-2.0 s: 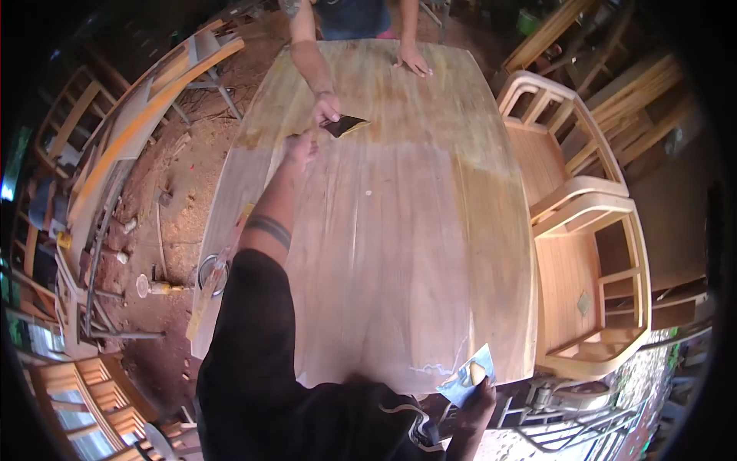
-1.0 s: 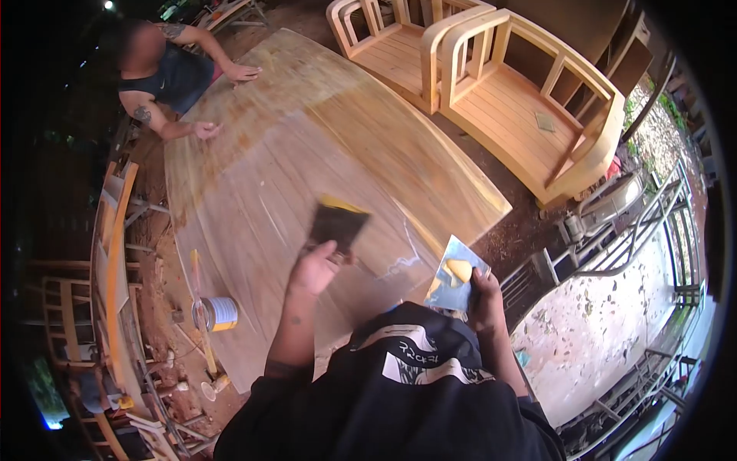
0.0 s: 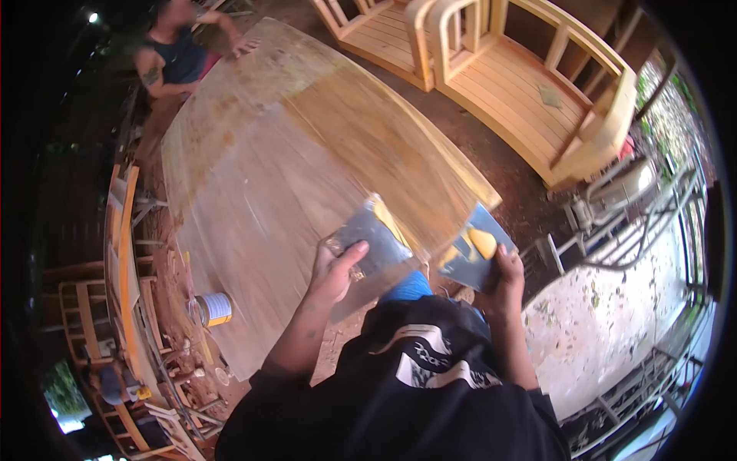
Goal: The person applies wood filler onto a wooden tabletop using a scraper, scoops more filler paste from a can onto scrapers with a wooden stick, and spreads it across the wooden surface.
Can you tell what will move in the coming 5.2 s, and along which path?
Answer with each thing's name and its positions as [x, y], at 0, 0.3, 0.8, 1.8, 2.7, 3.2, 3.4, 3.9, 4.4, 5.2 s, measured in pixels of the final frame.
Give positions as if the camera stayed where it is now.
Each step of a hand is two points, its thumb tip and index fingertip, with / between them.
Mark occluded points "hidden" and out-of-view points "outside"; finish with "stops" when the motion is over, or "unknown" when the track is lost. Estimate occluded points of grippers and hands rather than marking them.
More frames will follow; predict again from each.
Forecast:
dark metal scraper with filler along its edge: [371, 240] [302, 127] [267, 89] [302, 128] [288, 103] [352, 164] [378, 201] [324, 137] [378, 199] [339, 186]
shiny metal scraper with a blob of yellow filler: [476, 249] [454, 209] [405, 181] [422, 187] [443, 202] [481, 250] [491, 263] [516, 272] [495, 276] [517, 301]
left hand: [364, 240]/[370, 225] [312, 151]/[320, 147] [273, 104]/[278, 99] [320, 156]/[324, 144] [285, 124]/[300, 119] [344, 191]/[355, 180] [382, 226]/[386, 209] [319, 152]/[326, 144] [366, 223]/[377, 208] [326, 186]/[333, 176]
right hand: [503, 244]/[490, 237] [477, 199]/[469, 196] [421, 163]/[421, 168] [438, 172]/[433, 176] [462, 186]/[457, 189] [499, 234]/[491, 233] [509, 250]/[499, 246] [535, 263]/[527, 259] [517, 267]/[506, 261] [538, 294]/[530, 289]

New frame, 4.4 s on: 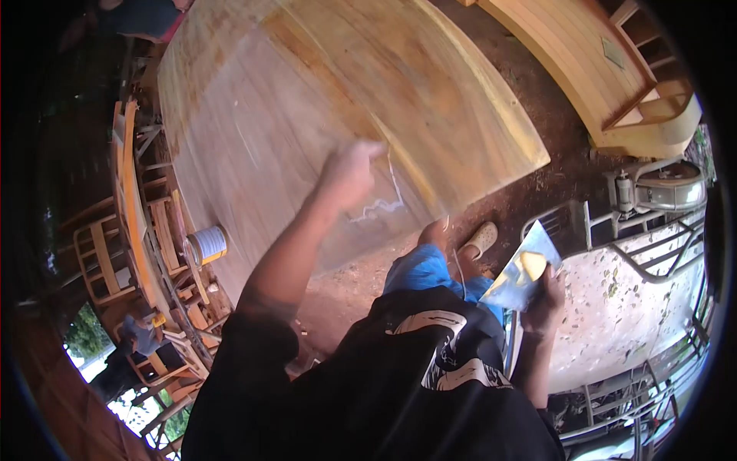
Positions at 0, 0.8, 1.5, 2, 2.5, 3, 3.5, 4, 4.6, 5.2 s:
dark metal scraper with filler along its edge: [373, 151] [322, 107] [422, 241] [387, 164] [531, 327] [515, 358] [556, 304] [549, 401] [262, 136] [256, 47]
shiny metal scraper with a blob of yellow filler: [523, 270] [539, 301] [531, 303] [546, 314] [562, 322] [601, 357] [572, 364] [557, 378] [440, 188] [382, 155]
left hand: [366, 166]/[383, 146] [323, 108]/[333, 95] [425, 262]/[438, 244] [386, 185]/[402, 165] [518, 345]/[534, 314] [512, 361]/[534, 350] [558, 306]/[560, 290] [530, 406]/[553, 404] [250, 145]/[270, 126] [257, 54]/[265, 42]
right hand: [553, 268]/[541, 253] [564, 304]/[558, 291] [557, 303]/[548, 290] [571, 316]/[561, 304] [587, 330]/[579, 314] [617, 369]/[616, 351] [586, 371]/[581, 368] [586, 378]/[565, 376] [489, 174]/[473, 174] [418, 132]/[408, 144]

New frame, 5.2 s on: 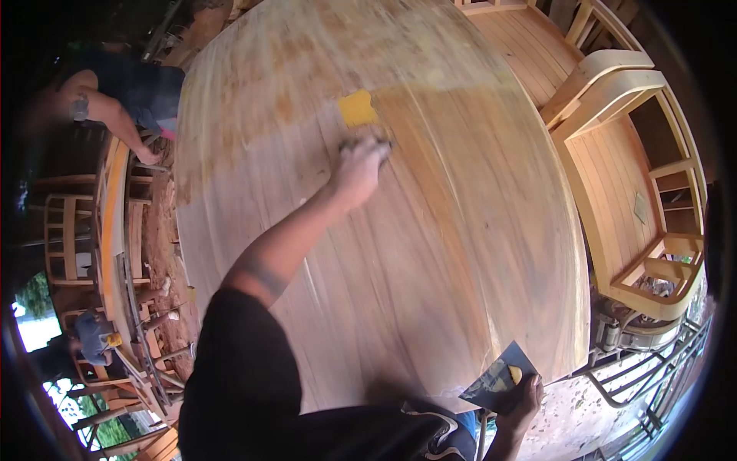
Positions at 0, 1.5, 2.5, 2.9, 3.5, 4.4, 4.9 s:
dark metal scraper with filler along its edge: [371, 148] [479, 424] [351, 140] [348, 122] [477, 372] [396, 278] [350, 185]
shiny metal scraper with a blob of yellow filler: [501, 379] [520, 454] [508, 378] [515, 398] [526, 452] [529, 440] [505, 389]
left hand: [370, 160]/[385, 146] [479, 437]/[496, 424] [339, 154]/[362, 139] [342, 124]/[364, 116] [466, 384]/[481, 368] [385, 290]/[403, 266] [340, 201]/[359, 185]
right hand: [540, 376]/[528, 380] [546, 450]/[538, 456] [536, 378]/[527, 377] [535, 402]/[535, 395] [552, 447]/[545, 447] [557, 439]/[550, 432] [531, 388]/[524, 379]

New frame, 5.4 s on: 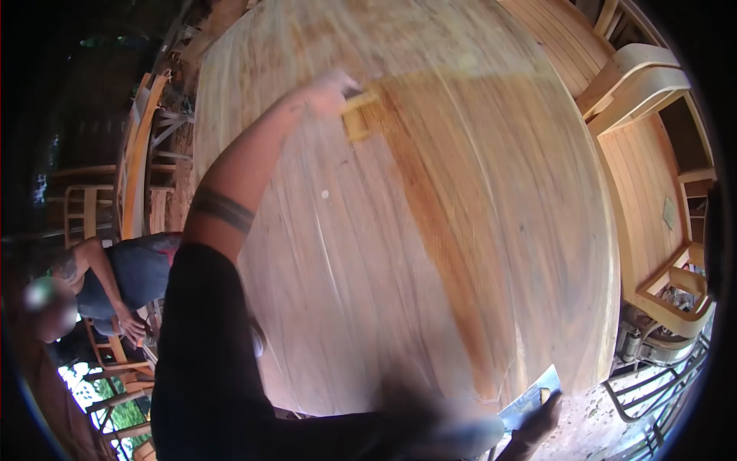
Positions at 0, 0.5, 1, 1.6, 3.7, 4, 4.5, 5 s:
dark metal scraper with filler along its edge: [356, 97] [342, 67] [390, 133] [486, 385] [454, 398] [423, 288] [455, 394] [457, 395]
shiny metal scraper with a blob of yellow filler: [531, 399] [532, 397] [526, 416] [541, 455] outside stops
left hand: [351, 102]/[364, 97] [335, 79]/[351, 70] [369, 145]/[392, 136] [473, 398]/[488, 382] [460, 403]/[471, 392] [450, 309]/[451, 296] [472, 410]/[475, 398] [452, 412]/[472, 397]
right hand: [552, 412]/[555, 389] [554, 398]/[563, 382] [553, 413]/[547, 404] [567, 451]/[559, 442] outside outside/[558, 451] outside/[550, 458] outside/[552, 455]

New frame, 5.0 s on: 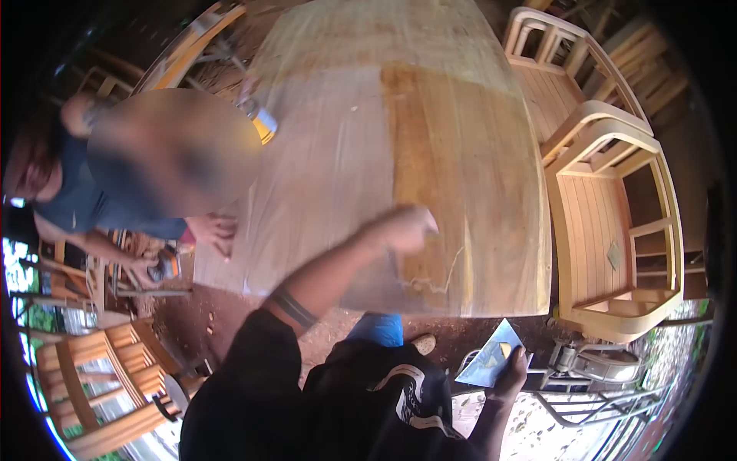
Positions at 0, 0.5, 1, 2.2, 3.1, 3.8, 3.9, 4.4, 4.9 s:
dark metal scraper with filler along its edge: [421, 221] [407, 128] [408, 109] [406, 70] [464, 378] [430, 414] [433, 438] outside [377, 436]
shiny metal scraper with a blob of yellow filler: [491, 356] [487, 285] [486, 265] [475, 285] [482, 376] [491, 429] [486, 425] [475, 430] [458, 438]
left hand: [415, 238]/[432, 232] [399, 118]/[411, 113] [398, 117]/[411, 121] [406, 71]/[413, 73] [449, 389]/[465, 370] [410, 428]/[426, 412] [413, 449]/[431, 432] outside/[428, 455] [374, 435]/[400, 416]
right hand: [525, 348]/[510, 339] [519, 276]/[506, 277] [513, 260]/[505, 261] [500, 286]/[493, 283] [512, 391]/[502, 377] [515, 444]/[509, 427] [513, 441]/[507, 424] [506, 444]/[496, 428] [493, 450]/[483, 433]

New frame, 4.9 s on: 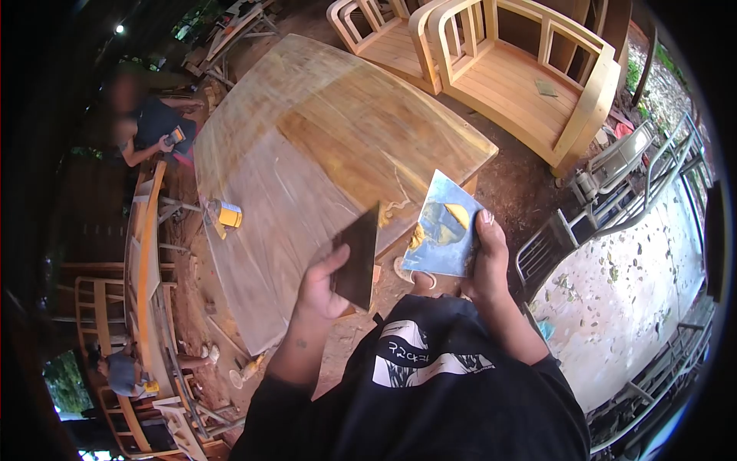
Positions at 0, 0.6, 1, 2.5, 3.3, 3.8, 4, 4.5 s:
dark metal scraper with filler along its edge: [358, 256] [397, 275] [396, 250] [260, 127] [268, 132] [255, 129] [265, 132] [259, 124]
shiny metal scraper with a blob of yellow filler: [443, 227] [459, 235] [456, 247] [348, 167] [351, 166] [357, 172] [364, 176] [361, 177]
left hand: [341, 243]/[360, 229] [384, 269]/[404, 251] [388, 247]/[403, 232] [257, 130]/[261, 126] [261, 132]/[270, 128] [255, 134]/[260, 128] [260, 133]/[266, 129] [254, 129]/[261, 124]
right hand: [487, 210]/[460, 207] [505, 231]/[481, 221] [500, 241]/[475, 235] [364, 148]/[364, 155] [366, 144]/[363, 154] [373, 148]/[371, 158] [377, 154]/[376, 163] [376, 153]/[376, 163]

